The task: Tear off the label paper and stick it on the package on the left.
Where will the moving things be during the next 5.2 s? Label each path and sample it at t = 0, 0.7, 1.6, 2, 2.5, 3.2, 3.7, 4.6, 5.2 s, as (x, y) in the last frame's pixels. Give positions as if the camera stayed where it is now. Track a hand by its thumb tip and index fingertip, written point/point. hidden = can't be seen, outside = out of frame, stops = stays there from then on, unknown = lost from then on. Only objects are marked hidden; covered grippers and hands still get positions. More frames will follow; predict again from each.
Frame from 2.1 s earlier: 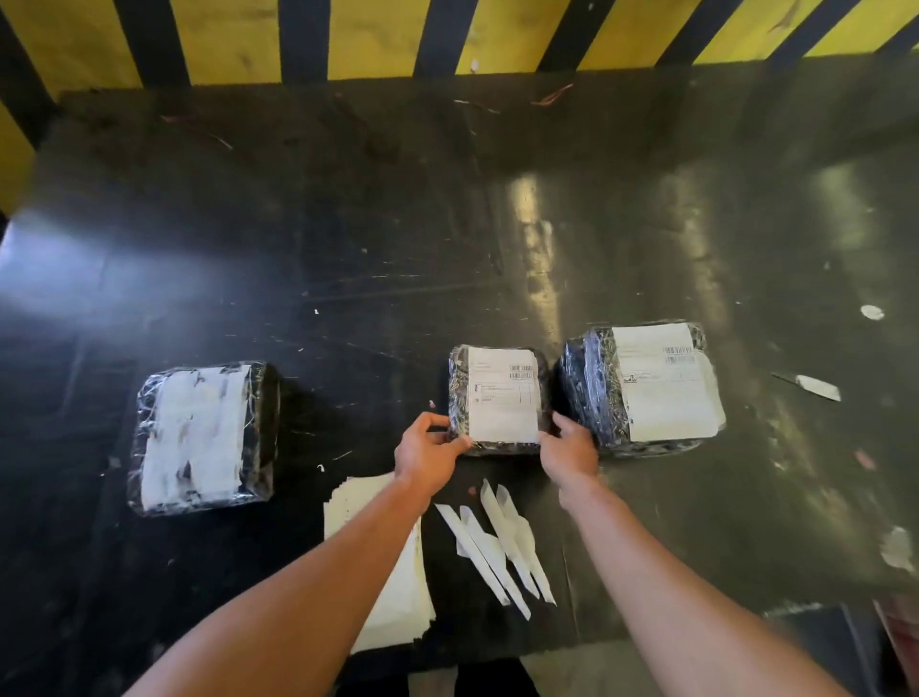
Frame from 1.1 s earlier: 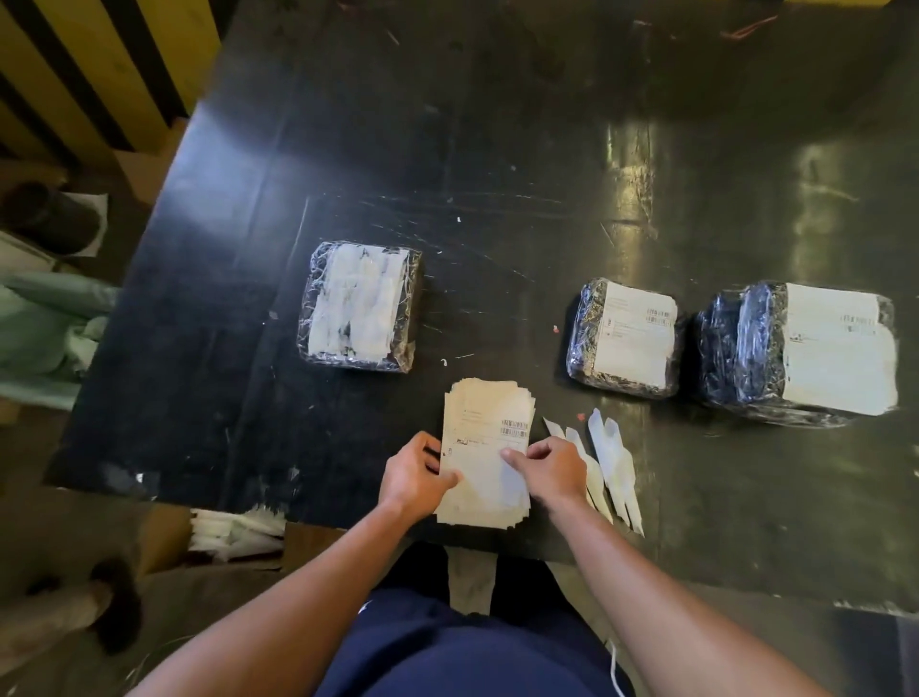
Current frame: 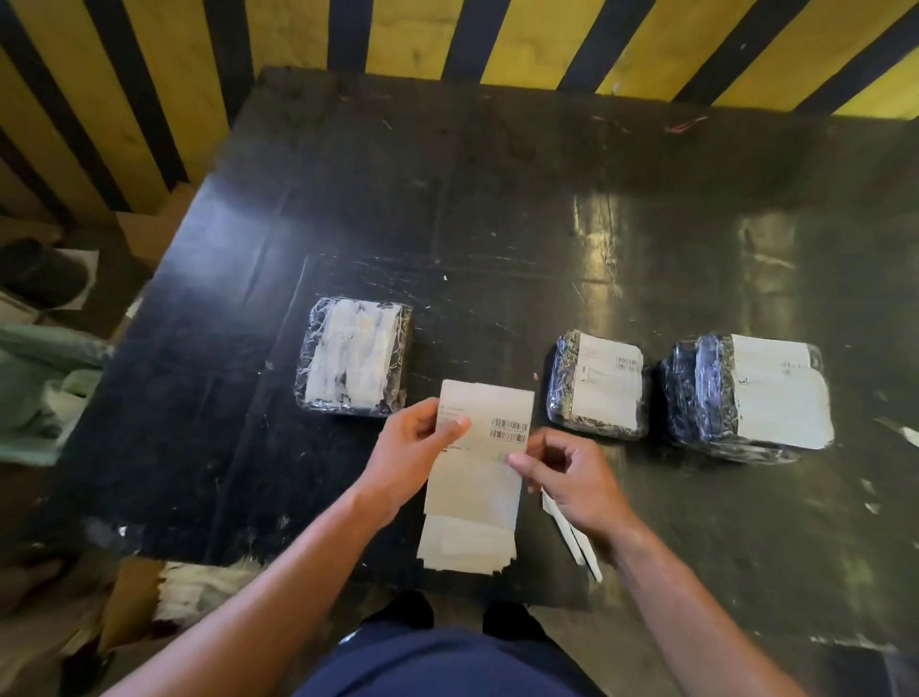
white shipping label: (480, 451) (466, 438) (510, 406) (513, 424) (456, 375) (413, 378) (472, 429) (462, 416) (453, 420)
translucent label backing sheet: hidden hidden hidden hidden (533, 385) (623, 419) (574, 493) (594, 494) (594, 494)
left hand: (465, 416)/(467, 406) (453, 391)/(465, 391) (514, 423)/(509, 411) (489, 412)/(490, 415) (402, 381)/(409, 381) (382, 375)/(385, 373) (446, 417)/(454, 425) (435, 419)/(448, 416) (407, 412)/(415, 418)
right hand: (510, 455)/(513, 463) (542, 395)/(535, 405) (516, 408)/(517, 416) (504, 414)/(509, 427) (578, 399)/(580, 399) (648, 415)/(653, 425) (591, 508)/(597, 512) (482, 453)/(491, 459) (492, 421)/(500, 431)

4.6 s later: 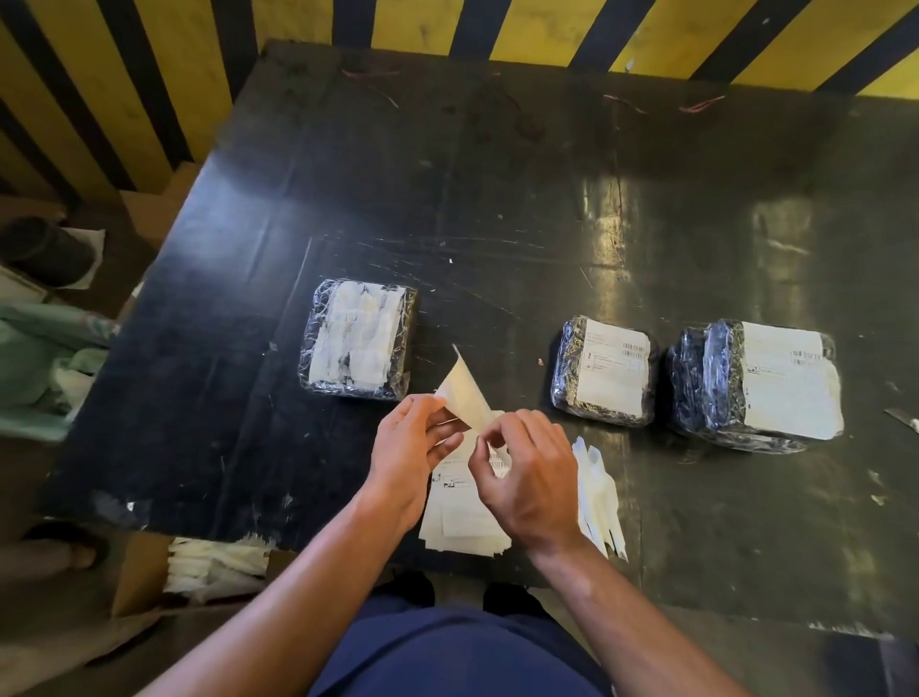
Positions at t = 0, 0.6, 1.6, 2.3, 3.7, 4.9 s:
white shipping label: (465, 400) (456, 404) (357, 330) stops
left hand: (438, 402)/(451, 400) (410, 395)/(417, 401) (330, 316)/(321, 319) (332, 350)/(337, 322) (338, 367)/(336, 322) (342, 405)/(347, 352)
right hand: (485, 437)/(494, 443) (495, 405)/(503, 416) (386, 325)/(393, 332) (367, 344)/(374, 334) (364, 384)/(368, 339) (372, 411)/(369, 348)

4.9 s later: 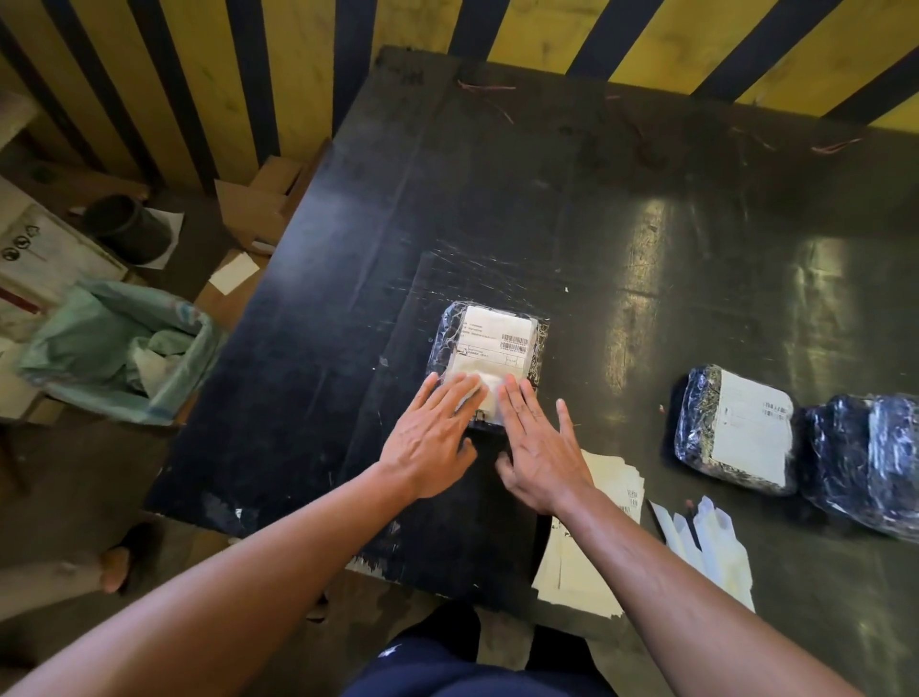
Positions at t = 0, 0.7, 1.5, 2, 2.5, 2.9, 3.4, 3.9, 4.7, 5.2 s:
larger black wrapped package: (487, 364) (487, 364) (487, 364) (487, 365) (496, 324) (620, 364) (775, 417) stops
white shipping label: (490, 361) (490, 361) (490, 361) (490, 362) (503, 315) (632, 359) (791, 412) stops
white shipping label: (586, 537) (586, 537) (586, 537) (586, 537) (586, 537) (586, 537) (586, 537) (586, 537) (600, 524) (638, 508)
left hand: (472, 438)/(480, 382) (473, 398)/(474, 343) (502, 345)/(505, 303) (449, 370)/(427, 359) (462, 318)/(455, 330) (585, 374)/(569, 367) (736, 427)/(706, 405) (613, 465)/(594, 441) (573, 530)/(555, 514) (609, 481)/(582, 469)
right hand: (501, 448)/(504, 381) (503, 449)/(504, 377) (500, 446)/(507, 375) (520, 397)/(545, 386) (525, 329)/(528, 365) (659, 395)/(676, 395) (822, 462)/(832, 448) (769, 520)/(770, 477) (629, 535)/(644, 550) (674, 513)/(677, 518)

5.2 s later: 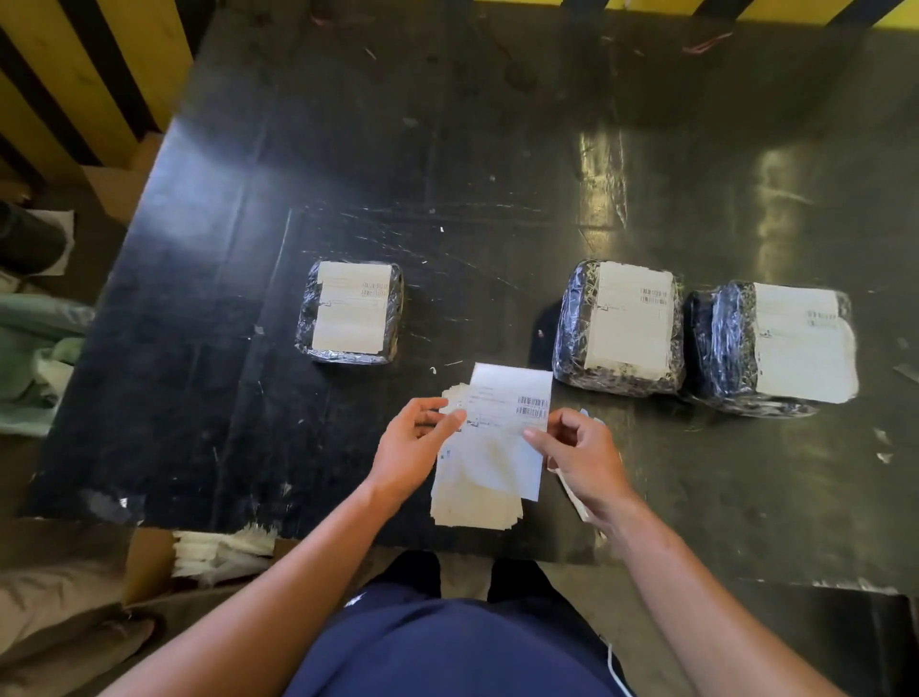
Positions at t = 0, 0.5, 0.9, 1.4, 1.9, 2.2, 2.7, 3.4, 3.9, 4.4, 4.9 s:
white shipping label: (504, 430) (477, 413) (473, 421) (474, 424) (477, 426) (478, 428) (511, 399) (523, 409) (471, 357) (436, 345) (451, 383)
translucent label backing sheet: hidden hidden hidden hidden hidden hidden hidden hidden (533, 369) (576, 372) (620, 384)
left hand: (460, 407)/(446, 401) (460, 368)/(473, 357) (454, 378)/(470, 371) (466, 378)/(475, 374) (473, 382)/(483, 378) (477, 382)/(484, 375) (503, 377)/(476, 336) (496, 367)/(501, 367) (423, 352)/(435, 350) (359, 333)/(366, 318) (412, 363)/(426, 367)
right hand: (526, 428)/(530, 431) (554, 370)/(532, 376) (550, 361)/(539, 378) (552, 369)/(546, 389) (551, 371)/(547, 392) (549, 382)/(551, 397) (536, 377)/(550, 392) (527, 371)/(529, 393) (570, 374)/(571, 378) (648, 380)/(652, 384) (660, 394)/(667, 408)

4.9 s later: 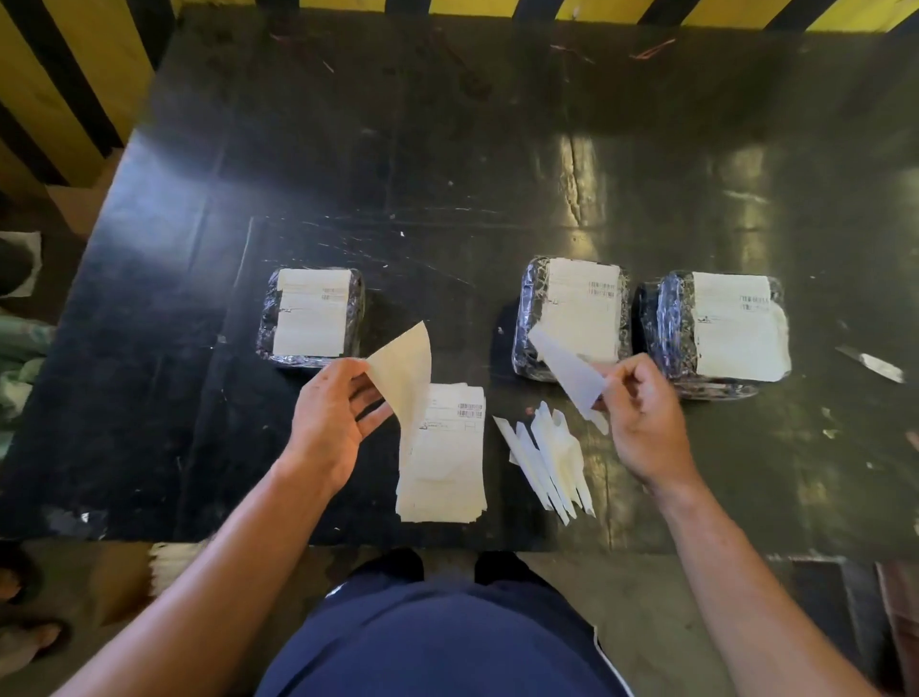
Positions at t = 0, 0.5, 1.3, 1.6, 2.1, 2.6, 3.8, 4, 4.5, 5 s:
white shipping label: (404, 379) (443, 407) (432, 383) (429, 402) (379, 372) (320, 329) (313, 312) stops
translucent label backing sheet: (572, 374) (545, 447) (565, 439) stops
left hand: (360, 361)/(374, 364) (406, 380)/(417, 384) (391, 378)/(403, 377) (342, 359)/(374, 365) (332, 373)/(340, 378) (283, 315)/(276, 322) (280, 314)/(265, 303) (293, 346)/(296, 309) (301, 352)/(294, 309) (296, 347)/(293, 308)
right hand: (599, 379)/(605, 393) (559, 454)/(559, 460) (435, 426)/(449, 430) (448, 400)/(451, 404) (412, 370)/(416, 376) (339, 320)/(347, 325) (330, 311)/(336, 305) (303, 348)/(308, 312) (332, 306)/(340, 263) (333, 328)/(336, 286)

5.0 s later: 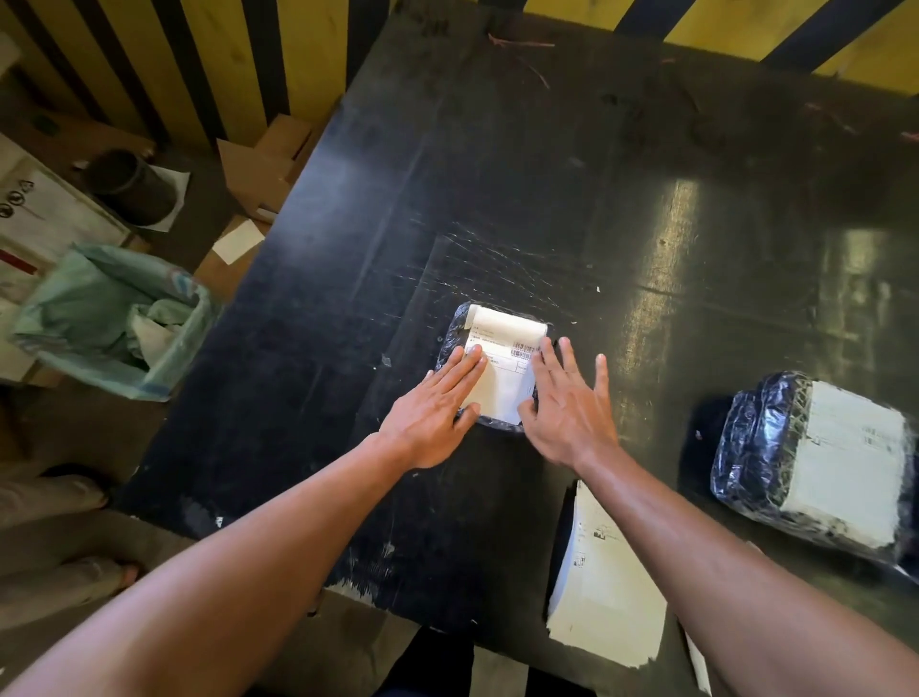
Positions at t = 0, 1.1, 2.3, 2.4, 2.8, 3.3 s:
left hand: (478, 401)/(480, 354) (494, 451)/(492, 388) (475, 388)/(477, 336) (488, 383)/(489, 332) (489, 335)/(475, 289) (462, 370)/(449, 359)
right hand: (526, 393)/(535, 342) (501, 459)/(510, 391) (507, 466)/(511, 388) (506, 467)/(513, 387) (506, 464)/(510, 387) (519, 378)/(550, 373)

